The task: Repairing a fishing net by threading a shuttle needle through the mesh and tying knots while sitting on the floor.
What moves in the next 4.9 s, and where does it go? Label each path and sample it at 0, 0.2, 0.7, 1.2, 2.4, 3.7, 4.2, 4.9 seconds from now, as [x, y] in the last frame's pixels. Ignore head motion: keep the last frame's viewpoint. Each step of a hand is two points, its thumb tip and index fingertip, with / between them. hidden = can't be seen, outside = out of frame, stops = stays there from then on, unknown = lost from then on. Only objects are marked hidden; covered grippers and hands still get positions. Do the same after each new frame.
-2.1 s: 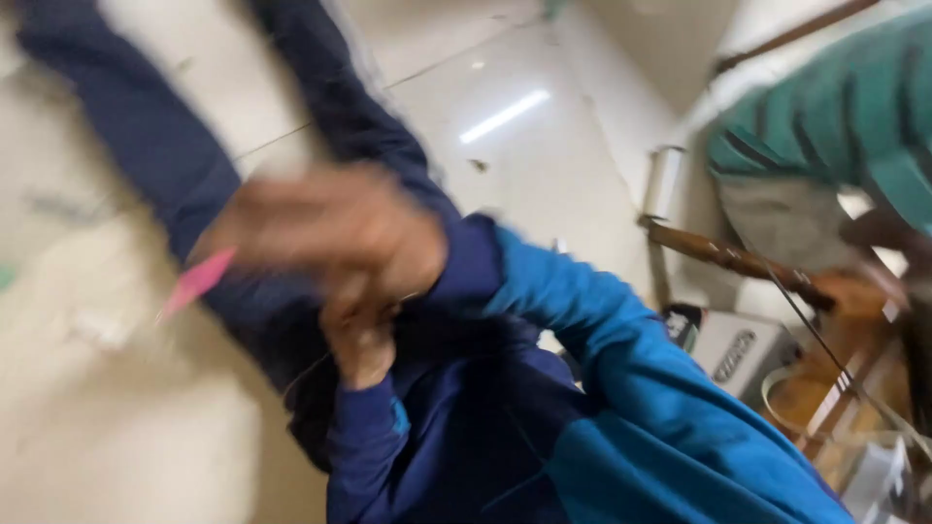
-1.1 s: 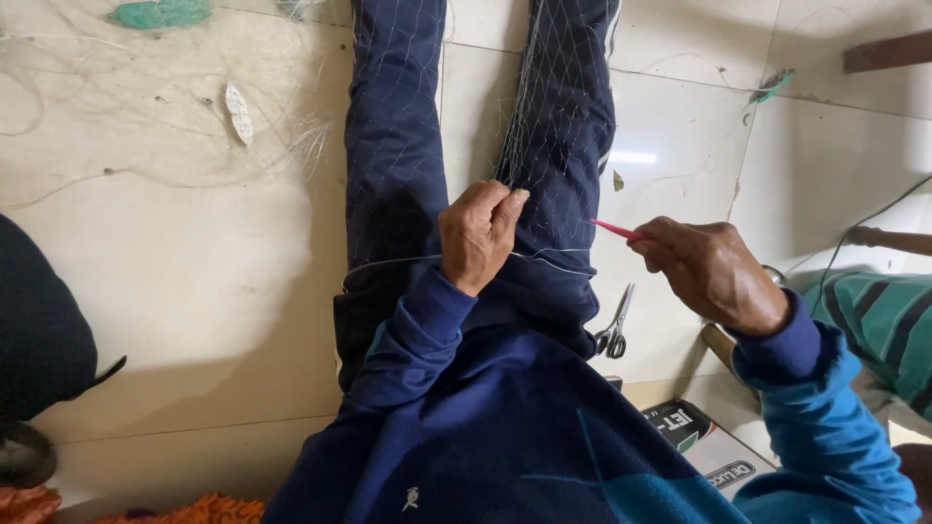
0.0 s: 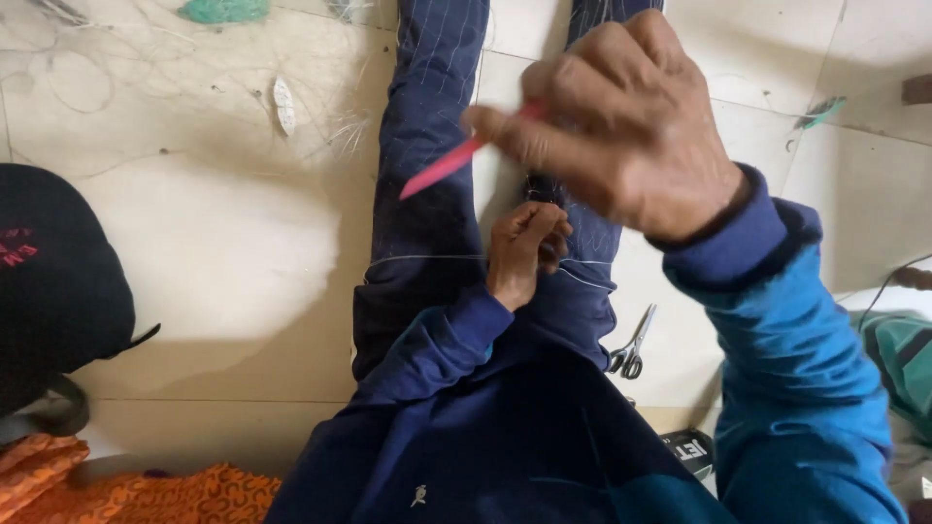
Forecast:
pink netting shuttle needle: [463, 154] [584, 128] [592, 208] [539, 190] [497, 441] [715, 411] [570, 196] [615, 177]
translucent nylon fishing net: [548, 186] [552, 122] [548, 129] [546, 124] [550, 120] [554, 118] [550, 122] [548, 124]
left hand: [556, 214]/[559, 224] [547, 210]/[562, 218] [543, 211]/[561, 222] [538, 208]/[554, 218] [548, 233]/[552, 209] [560, 212]/[561, 214] [570, 227]/[568, 225] [561, 219]/[552, 205]
right hand: [504, 118]/[494, 111] [612, 128]/[599, 129] [609, 209]/[602, 208] [556, 192]/[546, 181] [507, 442]/[497, 452] [688, 417]/[673, 417] [554, 214]/[561, 213] [572, 198]/[572, 202]

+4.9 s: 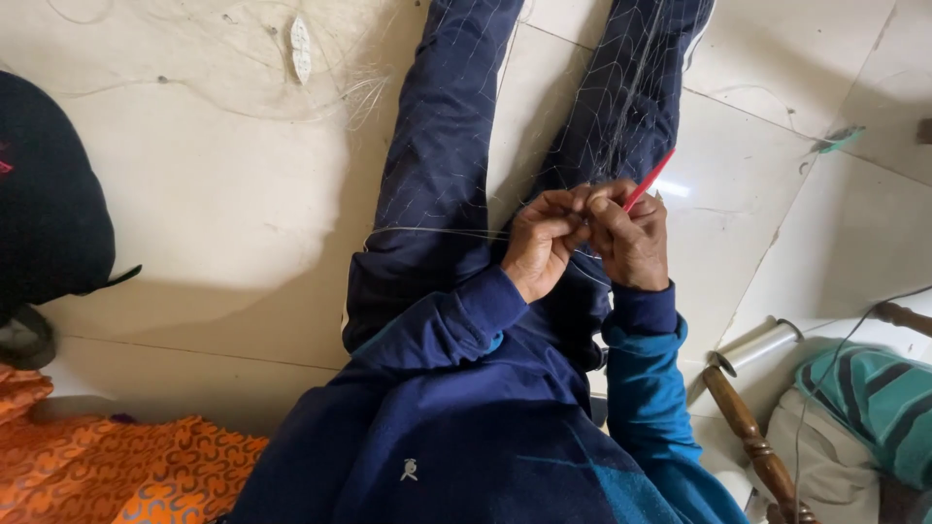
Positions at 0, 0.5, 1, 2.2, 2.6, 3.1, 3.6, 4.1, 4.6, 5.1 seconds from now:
pink netting shuttle needle: [645, 183] [637, 194] [635, 221] [624, 245] [561, 355] [533, 387] [514, 375] [511, 372] [511, 374] [505, 399]
translucent nylon fishing net: [582, 119] [593, 124] [600, 128] [597, 132] [603, 133] [595, 130] [589, 129] [590, 128] [584, 130] [595, 132]
left hand: [577, 218]/[571, 204] [566, 261]/[571, 236] [576, 214]/[587, 182] [574, 238]/[587, 228] [563, 250]/[566, 246] [560, 249]/[561, 243] [547, 231]/[562, 215] [546, 237]/[565, 210] [542, 239]/[560, 207] [528, 221]/[535, 189]
right hand: [597, 199]/[597, 203] [592, 204]/[589, 205] [593, 221]/[589, 222] [583, 245]/[579, 249] [564, 354]/[545, 347] [533, 396]/[515, 390] [518, 388]/[504, 389] [516, 386]/[499, 388] [517, 388]/[498, 388] [514, 410]/[491, 405]

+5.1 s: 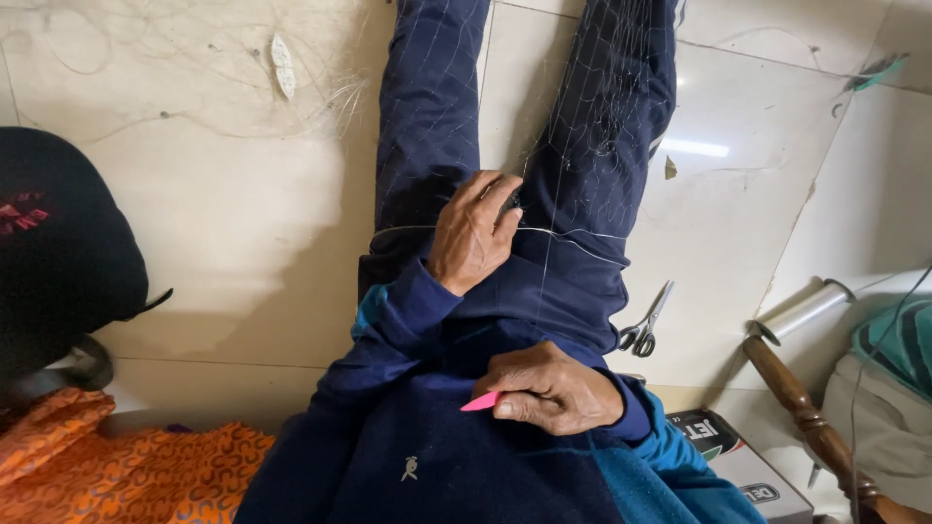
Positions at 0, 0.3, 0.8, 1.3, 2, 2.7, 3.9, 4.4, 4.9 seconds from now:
pink netting shuttle needle: [486, 400] [476, 415] [483, 415] [525, 383] [621, 300] [592, 234] hidden hidden hidden
black-handled scissors: [648, 322] [648, 322] [648, 322] [648, 322] [648, 322] [648, 322] [647, 332] [657, 329] [666, 328]
translucent nylon fishing net: [571, 111] [574, 112] [560, 110] [557, 106] [550, 108] [582, 150] [585, 137] [569, 130] [570, 131]
left hand: [514, 212]/[517, 179] [514, 212]/[518, 193] [531, 212]/[537, 197] [523, 212]/[531, 199] [541, 218]/[551, 216] [543, 218]/[556, 212] [556, 225]/[569, 230] [554, 229]/[567, 235] [556, 232]/[569, 238]
right hand: [494, 411]/[475, 406] [486, 424]/[472, 422] [491, 424]/[474, 420] [525, 395]/[510, 396] [609, 312]/[597, 312] [604, 237]/[591, 221] [640, 351]/[652, 341] [632, 335]/[661, 333] [642, 319]/[676, 332]

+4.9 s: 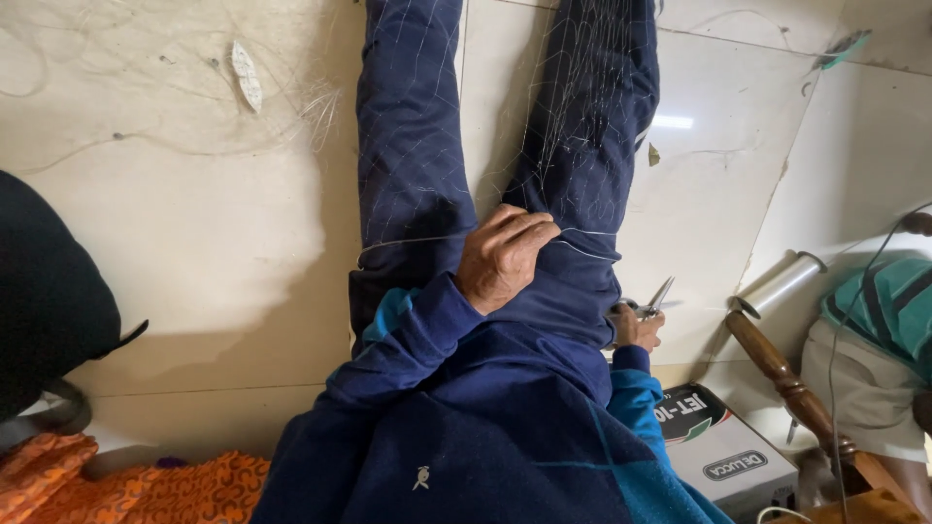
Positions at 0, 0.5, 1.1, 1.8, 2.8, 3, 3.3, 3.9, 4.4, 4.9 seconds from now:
black-handled scissors: [650, 309] [640, 311] [673, 272] [564, 224] [638, 193] [639, 200] [651, 212] [601, 193] [567, 173] [577, 178]
translucent nylon fishing net: [553, 119] [550, 116] [546, 109] [559, 102] [555, 105] [555, 101] [540, 106] [537, 94] stops
left hand: [545, 224]/[558, 229] [545, 219]/[559, 227] [541, 211]/[557, 218] [539, 224]/[557, 236] [535, 202]/[554, 211] [529, 195]/[544, 200] [512, 202]/[524, 199] [526, 201]/[538, 201] [529, 200]/[545, 194] [532, 199]/[546, 195]
right hand: [626, 301]/[659, 311] [633, 330]/[653, 310] [697, 312]/[654, 267] [618, 255]/[553, 245] [609, 231]/[617, 190] [605, 238]/[616, 198] [613, 245]/[629, 206] [571, 215]/[601, 176] [545, 207]/[566, 170] [550, 204]/[576, 172]

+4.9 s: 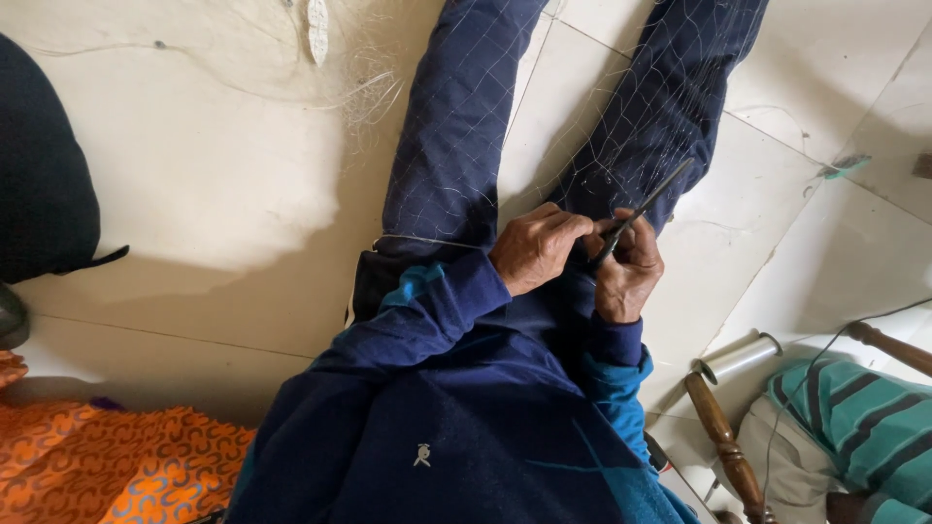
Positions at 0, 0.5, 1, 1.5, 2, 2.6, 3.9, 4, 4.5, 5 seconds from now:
black-handled scissors: [632, 218] [623, 224] [613, 237] [605, 230] [604, 228] [641, 256] [599, 227] [598, 225] [618, 228] [611, 246]
left hand: [574, 225]/[590, 225] [572, 223]/[585, 230] [571, 226]/[583, 235] [576, 228]/[587, 235] [575, 229]/[590, 232] [574, 231]/[583, 240] [574, 234]/[580, 246] [575, 233]/[580, 246] [573, 234]/[580, 247] [583, 237]/[595, 248]
right hand: [587, 234]/[621, 211] [599, 259]/[617, 227] [629, 275]/[601, 243] [618, 271]/[593, 231] [608, 266]/[596, 224] [646, 293]/[625, 257] [597, 262]/[608, 218] [598, 259]/[603, 214] [602, 261]/[614, 226] [615, 266]/[620, 235]

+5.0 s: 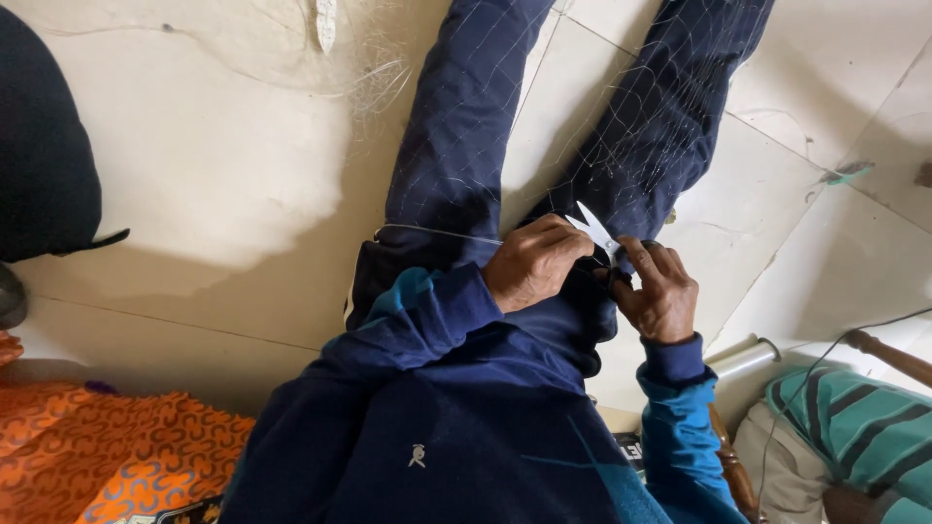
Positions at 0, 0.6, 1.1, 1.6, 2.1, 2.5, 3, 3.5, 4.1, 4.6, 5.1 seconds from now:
black-handled scissors: [609, 247] [602, 244] [599, 241] [630, 280] [612, 294] [615, 303] [591, 293] [581, 270] [592, 249] [597, 259] [599, 266]
translucent nylon fishing net: [617, 125] [613, 122] [611, 125] [616, 131] [624, 126] [632, 113] [633, 122] [628, 128] [628, 123] [676, 87] [677, 111]
left hand: [583, 237]/[594, 248] [585, 244]/[597, 253] [584, 246]/[594, 256] [588, 266]/[597, 275] [607, 222]/[616, 222] [631, 186]/[642, 201] [627, 221]/[636, 220] [612, 231]/[628, 232] [566, 193]/[568, 187] [574, 205]/[566, 212] [574, 209]/[565, 215]
right hand: [612, 268]/[618, 237] [606, 260]/[611, 232] [601, 256]/[607, 230] [630, 320]/[614, 281] [633, 338]/[589, 303] [608, 346]/[597, 305] [596, 335]/[570, 299] [576, 293]/[560, 274] [587, 275]/[568, 256] [598, 281]/[569, 259] [598, 290]/[573, 263]

